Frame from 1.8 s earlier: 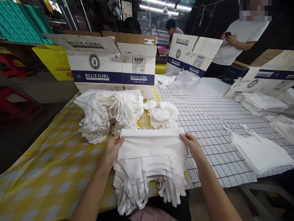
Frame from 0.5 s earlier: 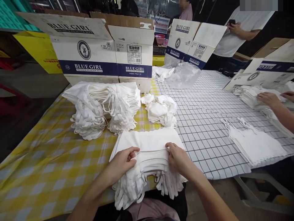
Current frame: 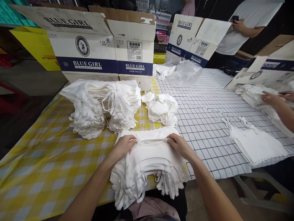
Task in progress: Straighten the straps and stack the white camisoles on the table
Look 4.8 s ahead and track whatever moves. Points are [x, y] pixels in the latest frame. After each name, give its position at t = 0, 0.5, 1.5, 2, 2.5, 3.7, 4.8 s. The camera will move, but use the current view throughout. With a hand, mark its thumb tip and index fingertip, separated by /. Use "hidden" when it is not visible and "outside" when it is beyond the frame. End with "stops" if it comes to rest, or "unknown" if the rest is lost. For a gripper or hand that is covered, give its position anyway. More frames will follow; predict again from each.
white scalloped camisole: [151, 142] [151, 142] [153, 147] [149, 146] [149, 145] [150, 142] [147, 163]
left hand: [137, 140]/[138, 143] [138, 140]/[138, 143] [124, 178]/[127, 168] [125, 136]/[120, 141] [125, 134]/[124, 135] [128, 131]/[126, 129] [107, 188]/[117, 185]
right hand: [170, 139]/[168, 143] [169, 138]/[168, 143] [190, 163]/[184, 162] [176, 131]/[177, 134] [175, 131]/[175, 130] [173, 128]/[175, 130] [194, 170]/[191, 169]

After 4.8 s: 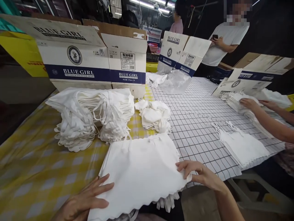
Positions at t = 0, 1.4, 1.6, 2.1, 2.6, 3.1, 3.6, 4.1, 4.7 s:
white scalloped camisole: [140, 175] [17, 206] [41, 190] [33, 186] stops
left hand: [95, 209]/[107, 205] outside outside [60, 176]/[58, 169] [138, 187]/[140, 181] [41, 185]/[13, 180] [113, 164]/[116, 165] [66, 172]/[70, 174] [135, 183]/[138, 164]
right hand: [188, 178]/[185, 177] [84, 166]/[84, 168] [91, 157]/[89, 157] [135, 147]/[135, 146] [162, 169]/[162, 162] [154, 166]/[151, 165] [157, 165]/[155, 164] [157, 165]/[155, 164] [160, 169]/[158, 159]

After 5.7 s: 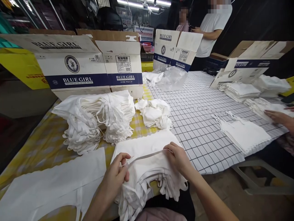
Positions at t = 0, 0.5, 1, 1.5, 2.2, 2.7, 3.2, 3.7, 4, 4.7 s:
left hand: [126, 166]/[130, 160] [129, 145]/[128, 147] [128, 144]/[128, 148] [119, 155]/[121, 155] [116, 159]/[117, 152] [136, 146]/[142, 141] [137, 142]/[136, 147] [138, 147]/[134, 152] [120, 170]/[114, 176] [131, 203]/[127, 206]
right hand: [168, 149]/[164, 152] [165, 141]/[163, 145] [165, 141]/[164, 144] [169, 143]/[167, 146] [170, 145]/[168, 148] [170, 145]/[168, 149] [170, 145]/[167, 148] [169, 146]/[167, 149] [172, 147]/[170, 151] [188, 166]/[188, 171]

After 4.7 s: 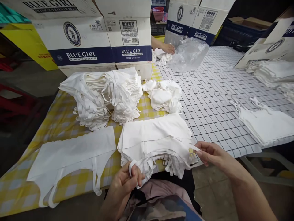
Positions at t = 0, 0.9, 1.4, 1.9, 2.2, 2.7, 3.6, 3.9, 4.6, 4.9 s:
left hand: [137, 177]/[133, 178] [133, 167]/[136, 170] unknown
right hand: [197, 151]/[196, 155] [200, 151]/[200, 158] [193, 152]/[192, 157] [180, 119]/[182, 122] [179, 118]/[179, 117] [178, 119]/[180, 122] [179, 121]/[182, 125] [180, 119]/[180, 121] [181, 119]/[180, 120] [180, 118]/[179, 119]

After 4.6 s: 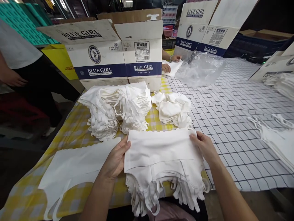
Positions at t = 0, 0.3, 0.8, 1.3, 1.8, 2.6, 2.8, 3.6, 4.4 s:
white scalloped camisole: [162, 152] [162, 152] [163, 152] [163, 151] [164, 151] [164, 150] [164, 135] [164, 173] [168, 186]
left hand: [132, 141]/[134, 131] [132, 142]/[135, 131] [132, 141]/[133, 132] [134, 140]/[132, 131] [134, 140]/[133, 131] [134, 138]/[136, 133] [128, 127]/[131, 124] [123, 194]/[135, 195] [118, 196]/[129, 193]
right hand: [193, 137]/[191, 138] [192, 136]/[190, 136] [192, 135]/[190, 136] [193, 136]/[190, 135] [193, 136]/[190, 136] [196, 132]/[193, 133] unknown

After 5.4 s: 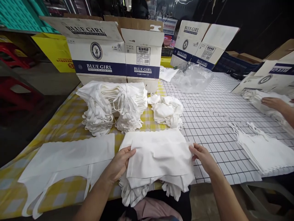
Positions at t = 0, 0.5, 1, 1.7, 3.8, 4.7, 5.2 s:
white scalloped camisole: [160, 161] [167, 159] [170, 161] [190, 141] [192, 109] [195, 108] [193, 112]
left hand: [138, 150]/[142, 146] [138, 145]/[146, 143] [144, 153]/[147, 142] [169, 126]/[171, 124] unknown
right hand: [191, 146]/[190, 151] [202, 147]/[200, 149] [202, 150]/[200, 150] [227, 139]/[225, 138] [194, 114]/[195, 115] [188, 119]/[189, 115] [186, 143]/[183, 141]

